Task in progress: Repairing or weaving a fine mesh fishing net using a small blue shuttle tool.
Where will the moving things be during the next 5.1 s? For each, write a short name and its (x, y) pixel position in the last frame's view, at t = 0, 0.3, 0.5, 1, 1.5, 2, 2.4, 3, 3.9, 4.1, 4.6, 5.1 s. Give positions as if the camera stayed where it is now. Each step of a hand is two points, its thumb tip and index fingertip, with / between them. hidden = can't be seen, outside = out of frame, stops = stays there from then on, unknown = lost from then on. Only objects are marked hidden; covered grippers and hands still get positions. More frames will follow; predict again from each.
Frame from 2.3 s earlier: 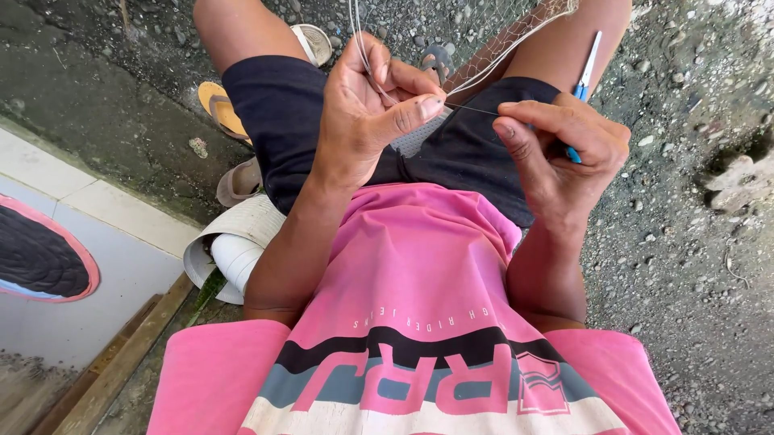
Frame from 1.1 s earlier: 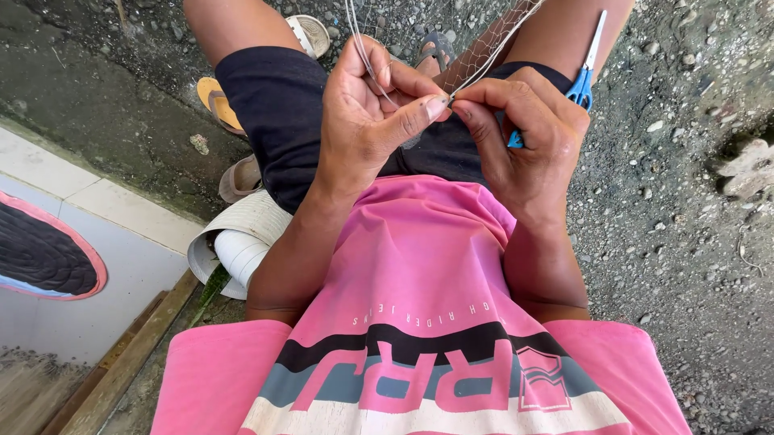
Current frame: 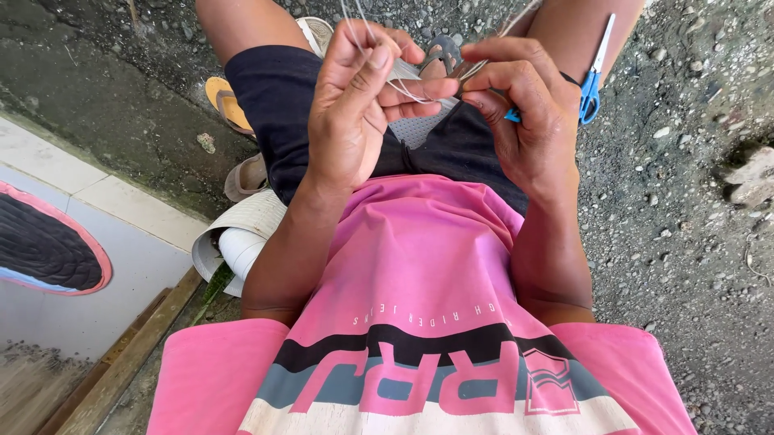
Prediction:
small blue netting shuttle: (514, 116) (545, 93) (519, 108) (549, 126) (551, 123) (555, 127) (556, 132) (547, 157) hidden hidden hidden (509, 105)
fine mesh fishing net with white cord: (484, 54) (479, 65) (488, 51) (505, 60) (503, 59) (506, 63) (508, 65) (517, 73) (545, 102) (551, 92) (509, 70) (493, 65)
left hand: (385, 51)/(390, 55) (376, 50)/(380, 57) (399, 66)/(388, 67) (443, 78)/(404, 73) (438, 58)/(403, 60) (439, 55)/(404, 60) (467, 109)/(418, 79) (482, 112)/(422, 89) (475, 142)/(417, 135) (475, 141)/(410, 133) (443, 104)/(386, 93) (427, 106)/(380, 115)
right hand: (475, 85)/(472, 83) (492, 70)/(492, 68) (471, 92)/(468, 92) (498, 103)/(497, 101) (500, 98)/(501, 98) (504, 103)/(504, 104) (502, 107)/(503, 105) (498, 105)/(504, 99) (621, 376)/(605, 384) (636, 427)/(628, 411) (616, 425)/(596, 403) (504, 112)/(512, 89)

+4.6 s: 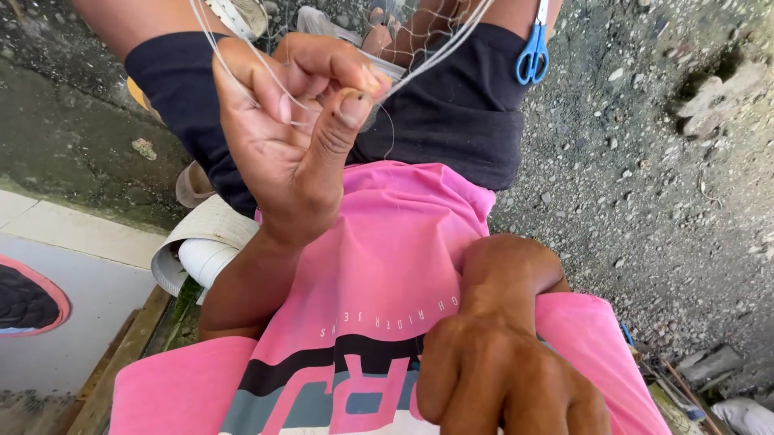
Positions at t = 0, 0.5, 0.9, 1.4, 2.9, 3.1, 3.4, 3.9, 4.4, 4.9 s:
small blue netting shuttle: hidden (440, 82) (447, 96) (345, 214) (422, 237) (406, 258) (413, 236) (413, 114) (424, 57) (361, 115)
fine mesh fishing net with white cord: (429, 42) (409, 39) (439, 29) (445, 20) (429, 48) (425, 57) (411, 29) (425, 13) (412, 9) (412, 15)
left hand: (358, 93)/(286, 87) (339, 98)/(287, 114) (352, 98)/(292, 103) (373, 85)/(312, 100) (375, 117)/(306, 73) (362, 134)/(320, 153) (333, 125)/(248, 88) (338, 122)/(271, 81) (337, 145)/(246, 73) (299, 112)/(256, 74)
right hand: outside/(566, 406) (436, 92)/(441, 64) (423, 83)/(445, 57) (346, 261)/(320, 267) (424, 228)/(398, 196) (410, 225)/(367, 204) (368, 242)/(356, 197) (428, 120)/(411, 104) (383, 39)/(397, 44) (377, 103)/(388, 97)

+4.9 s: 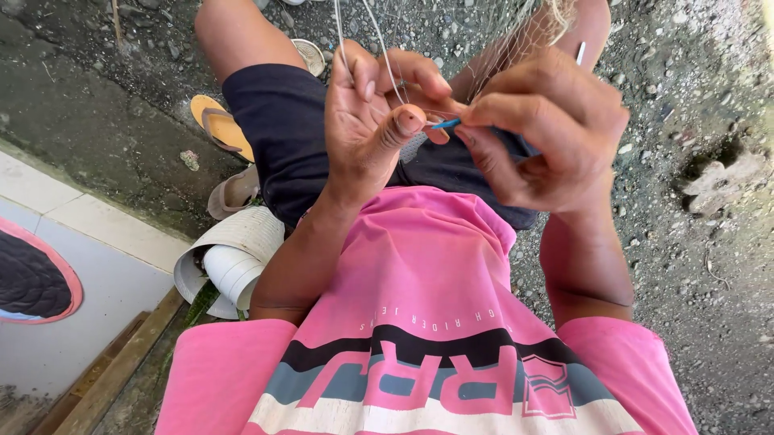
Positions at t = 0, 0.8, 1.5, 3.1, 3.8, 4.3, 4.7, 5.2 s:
small blue netting shuttle: (450, 124) (501, 252) (572, 123) (418, 212) (500, 125) (481, 282) (412, 238) (393, 241)
fine mesh fishing net with white cord: (502, 58) (495, 48) (500, 76) (532, 71) (511, 60) (505, 67) (501, 76) (485, 92)
left hand: (410, 115)/(369, 89) (448, 114)/(371, 92) (456, 119)/(402, 116) (467, 143)/(448, 129) (443, 147)/(410, 134) (445, 127)/(406, 123) (442, 131)/(400, 123) (429, 137)/(391, 130)
right hand: (466, 116)/(472, 114) (463, 226)/(504, 214) (528, 116)/(503, 108) (375, 234)/(365, 239) (473, 112)/(480, 115) (441, 266)/(443, 278) (422, 195)/(405, 179) (416, 201)/(395, 189)

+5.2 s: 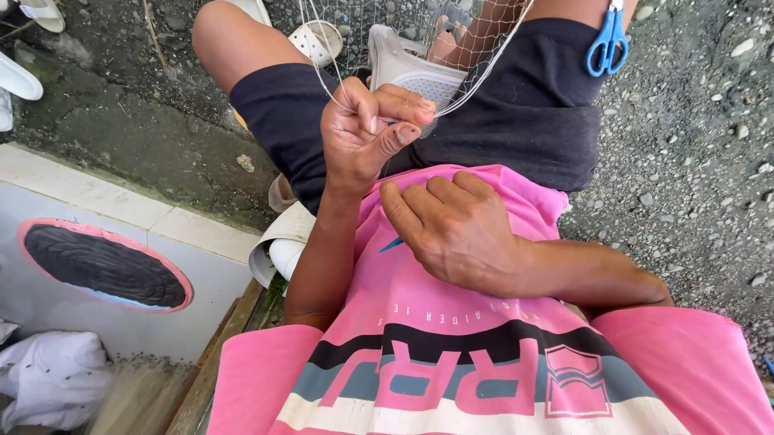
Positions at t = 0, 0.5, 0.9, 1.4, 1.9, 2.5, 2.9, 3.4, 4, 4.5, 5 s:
small blue netting shuttle: (394, 244) (403, 248) (439, 94) (433, 83) (474, 263) (425, 242) (496, 121) (464, 132) (411, 133) (425, 129) (440, 124)
fine mesh fishing net with white cord: (472, 58) (476, 55) (469, 28) (463, 26) (473, 42) (472, 53) (468, 53) (461, 59) (473, 42) (462, 41) (463, 29)
left hand: (415, 126)/(372, 126) (418, 134)/(378, 130) (382, 87)/(402, 112) (381, 85)/(404, 113) (405, 97)/(424, 114) (435, 123)/(388, 144) (412, 134)/(396, 135) (401, 128)/(403, 130) (402, 125)/(411, 108) (356, 87)/(381, 104) (384, 87)/(387, 106)
right hand: (414, 198)/(391, 187) (406, 216)/(395, 196) (442, 75)/(452, 81) (440, 63)/(450, 74) (443, 255)/(438, 244) (427, 216)/(402, 199) (487, 128)/(490, 66) (450, 126)/(465, 128) (405, 154)/(405, 132) (450, 176)/(442, 195) (408, 131)/(406, 106)

